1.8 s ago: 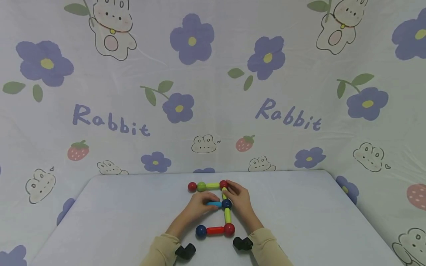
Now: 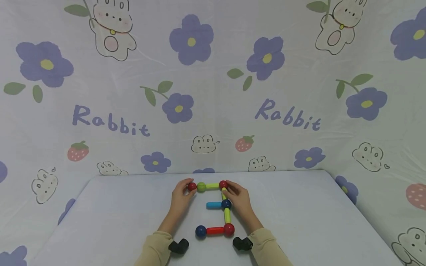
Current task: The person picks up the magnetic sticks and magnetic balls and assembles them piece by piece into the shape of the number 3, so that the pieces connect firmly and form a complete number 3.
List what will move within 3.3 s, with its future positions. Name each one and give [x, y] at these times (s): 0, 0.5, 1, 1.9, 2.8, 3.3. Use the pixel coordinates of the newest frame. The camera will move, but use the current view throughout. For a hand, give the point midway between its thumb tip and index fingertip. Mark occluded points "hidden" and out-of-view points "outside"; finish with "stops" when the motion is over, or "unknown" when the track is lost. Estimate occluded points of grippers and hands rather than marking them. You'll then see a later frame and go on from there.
red magnetic ball: [192, 187] [191, 190] [191, 193] [200, 202] [201, 205] [201, 205]
left hand: [200, 181] [199, 184] [199, 186] [207, 196] [209, 197] [212, 198]

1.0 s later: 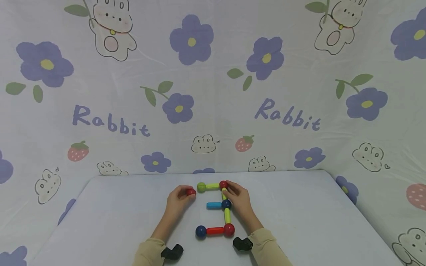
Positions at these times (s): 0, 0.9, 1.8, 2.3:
red magnetic ball: [191, 193] [200, 202] [201, 205] [201, 205]
left hand: [199, 186] [208, 196] [209, 198] [212, 198]

